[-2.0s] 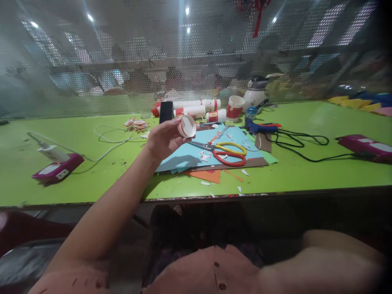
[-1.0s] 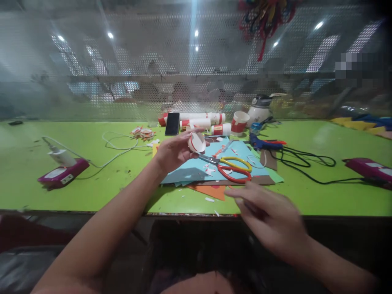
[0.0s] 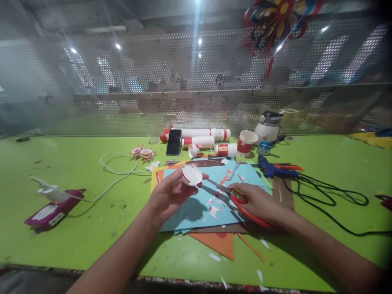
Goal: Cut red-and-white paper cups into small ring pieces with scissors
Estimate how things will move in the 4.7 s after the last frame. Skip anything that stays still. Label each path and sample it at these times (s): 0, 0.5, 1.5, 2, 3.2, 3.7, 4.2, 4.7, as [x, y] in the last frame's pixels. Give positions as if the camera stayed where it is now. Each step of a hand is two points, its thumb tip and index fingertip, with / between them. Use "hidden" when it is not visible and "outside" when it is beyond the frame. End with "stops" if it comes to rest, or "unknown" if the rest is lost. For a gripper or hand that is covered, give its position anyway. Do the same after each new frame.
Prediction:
white paper cup base with red dot: [192, 175] [190, 173] [209, 193] [201, 189] [143, 183] stops
scissors with red and yellow handles: [232, 195] [237, 189] [236, 188] [234, 188] [234, 192] stops
left hand: [185, 170]/[197, 168] [185, 168]/[190, 166] [217, 199]/[214, 191] [207, 196]/[200, 180] [154, 185]/[140, 181] [148, 191]/[146, 173] [145, 189]/[145, 172] [147, 188]/[146, 170]
right hand: [234, 200]/[226, 191] [240, 195]/[230, 182] [241, 193]/[236, 182] [241, 193]/[234, 183] [239, 195]/[233, 186] stops

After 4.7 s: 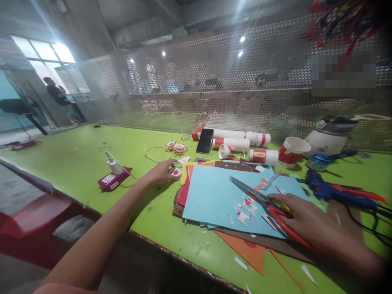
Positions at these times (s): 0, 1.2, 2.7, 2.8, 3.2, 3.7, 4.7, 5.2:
scissors with red and yellow handles: [269, 205] [269, 204] [280, 200] stops
red-and-white paper cup: [260, 156] [260, 156] [260, 156] [260, 156] [260, 156] [256, 154] [230, 166] [231, 166]
short stack of red-and-white paper cups: [274, 158] [274, 158] [274, 158] [274, 158] [274, 158] [269, 155] [254, 164] [264, 153]
left hand: [178, 178]/[178, 162] [180, 174]/[178, 164] [231, 200]/[234, 195] [231, 200]/[233, 195] [230, 200]/[232, 198] [229, 201]/[232, 198] [231, 171]/[228, 160] [219, 166]/[225, 161]
right hand: [274, 210]/[268, 199] [274, 210]/[269, 199] [283, 205]/[280, 194] [282, 205]/[280, 195] [278, 162]/[279, 160] [266, 148]/[265, 148] [263, 165]/[260, 166] [272, 150]/[274, 149]

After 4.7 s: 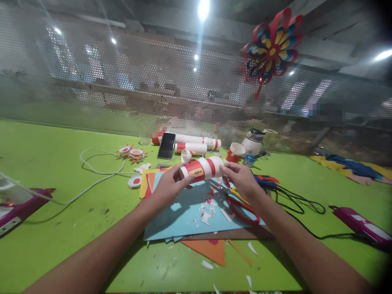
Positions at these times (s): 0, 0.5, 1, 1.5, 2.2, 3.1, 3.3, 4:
scissors with red and yellow handles: [231, 197] [231, 197] [231, 197] [231, 197] [231, 197] [232, 191] [236, 182] [242, 182]
red-and-white paper cup: [194, 171] [196, 171] [194, 177] [210, 194] [210, 194] [190, 174] [186, 163] [205, 172]
short stack of red-and-white paper cups: [213, 167] [218, 156] stops
left hand: [195, 176]/[192, 165] [185, 172]/[190, 167] [192, 186]/[192, 170] [211, 207]/[213, 180] [211, 205]/[211, 180] [185, 166]/[180, 156] [181, 162]/[179, 153] [194, 185]/[198, 166]
right hand: [219, 167]/[217, 168] [224, 154]/[224, 152] [221, 177]/[219, 176] [220, 186]/[215, 182] [221, 189]/[216, 186] [235, 194]/[229, 188] [236, 188]/[229, 178] [235, 185]/[232, 187]

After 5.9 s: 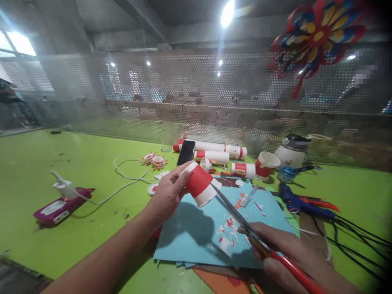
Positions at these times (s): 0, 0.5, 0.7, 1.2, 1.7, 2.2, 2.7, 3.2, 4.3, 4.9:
scissors with red and yellow handles: hidden [252, 237] [252, 239] [254, 240] [253, 239] [252, 238] [254, 241] [255, 240] [252, 244] [262, 227]
red-and-white paper cup: [201, 184] [203, 187] [205, 190] [206, 191] [205, 190] [204, 189] [206, 190] [205, 191] [206, 194] [196, 174]
left hand: [188, 170]/[195, 162] [192, 174]/[200, 168] [194, 176]/[201, 169] [196, 178]/[203, 170] [195, 177]/[204, 170] [194, 177]/[200, 167] [195, 178]/[201, 168] [195, 178]/[202, 171] [197, 184]/[203, 170] [192, 181]/[188, 166]

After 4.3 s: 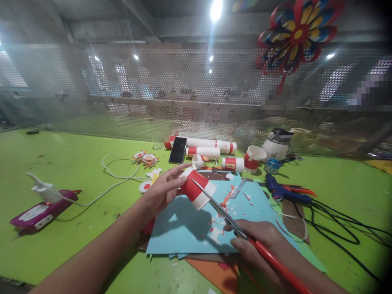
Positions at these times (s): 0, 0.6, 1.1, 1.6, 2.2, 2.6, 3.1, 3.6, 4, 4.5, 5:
scissors with red and yellow handles: [238, 230] [248, 214] [243, 222] [237, 223] [237, 222] [240, 223] stops
red-and-white paper cup: [196, 188] [186, 170] [191, 172] [198, 179] [200, 179] [200, 180] [201, 177] stops
left hand: [187, 178]/[193, 165] [182, 176]/[179, 162] [189, 181]/[184, 165] [197, 188]/[191, 169] [199, 191]/[193, 171] [201, 191]/[195, 172] [197, 185]/[194, 169] [198, 185]/[196, 169] [197, 184]/[193, 168] [197, 185]/[193, 168] [199, 189]/[195, 168]
right hand: [230, 239]/[235, 257] [241, 222]/[240, 230] [229, 231]/[224, 217] [228, 232]/[228, 212] [241, 228]/[227, 213] [238, 227]/[227, 213] [240, 228]/[228, 213] [240, 226]/[227, 213] [239, 226]/[228, 212] [236, 226]/[227, 220] [226, 226]/[223, 232]

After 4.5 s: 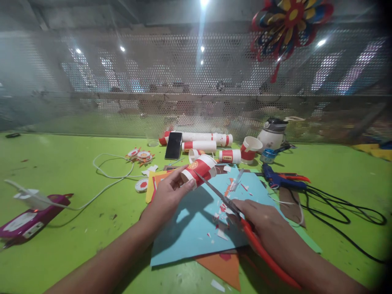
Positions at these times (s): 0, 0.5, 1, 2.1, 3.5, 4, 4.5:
scissors with red and yellow handles: [239, 215] [239, 216] [238, 215] [240, 217] [236, 218] stops
left hand: [195, 180]/[190, 163] [196, 184]/[192, 163] [196, 180]/[195, 163] [192, 176]/[197, 167] [197, 181]/[198, 170] [191, 174]/[196, 172] [195, 178]/[198, 175]
right hand: [236, 218]/[227, 213] [226, 219]/[223, 224] [228, 219]/[222, 221] [229, 220]/[230, 231] [224, 221]/[224, 231] [225, 222]/[228, 234] [225, 223]/[224, 232]

